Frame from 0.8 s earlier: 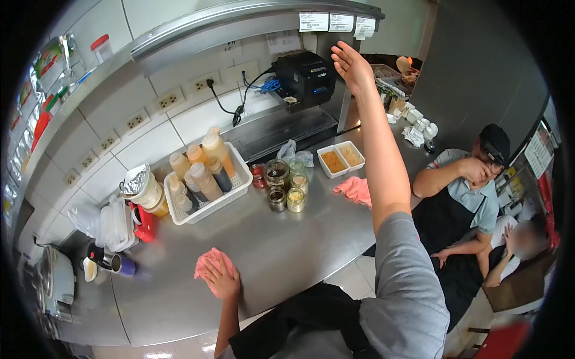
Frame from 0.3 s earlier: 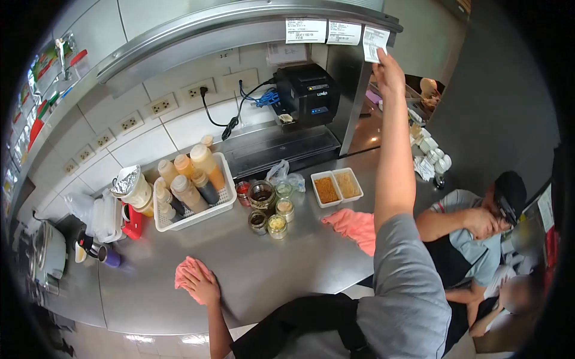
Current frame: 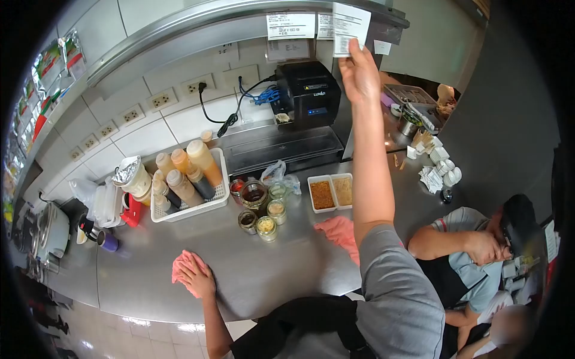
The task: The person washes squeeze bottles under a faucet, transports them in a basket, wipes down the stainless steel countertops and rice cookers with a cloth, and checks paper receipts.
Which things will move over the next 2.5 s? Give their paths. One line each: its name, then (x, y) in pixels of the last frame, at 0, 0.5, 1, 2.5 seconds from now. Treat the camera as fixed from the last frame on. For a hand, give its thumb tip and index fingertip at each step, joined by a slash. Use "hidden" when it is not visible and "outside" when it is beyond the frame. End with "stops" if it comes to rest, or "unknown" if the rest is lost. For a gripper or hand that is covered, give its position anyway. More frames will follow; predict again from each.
white paper receipt: (349, 30) (349, 52) (336, 58) hidden
white paper receipt: (326, 27) (339, 34) (331, 31) hidden
left hand: (203, 265)/(188, 256) (213, 274)/(198, 264) unknown
right hand: (358, 42)/(351, 38) (357, 58)/(350, 55) (345, 61)/(340, 53) (441, 168)/(444, 172)

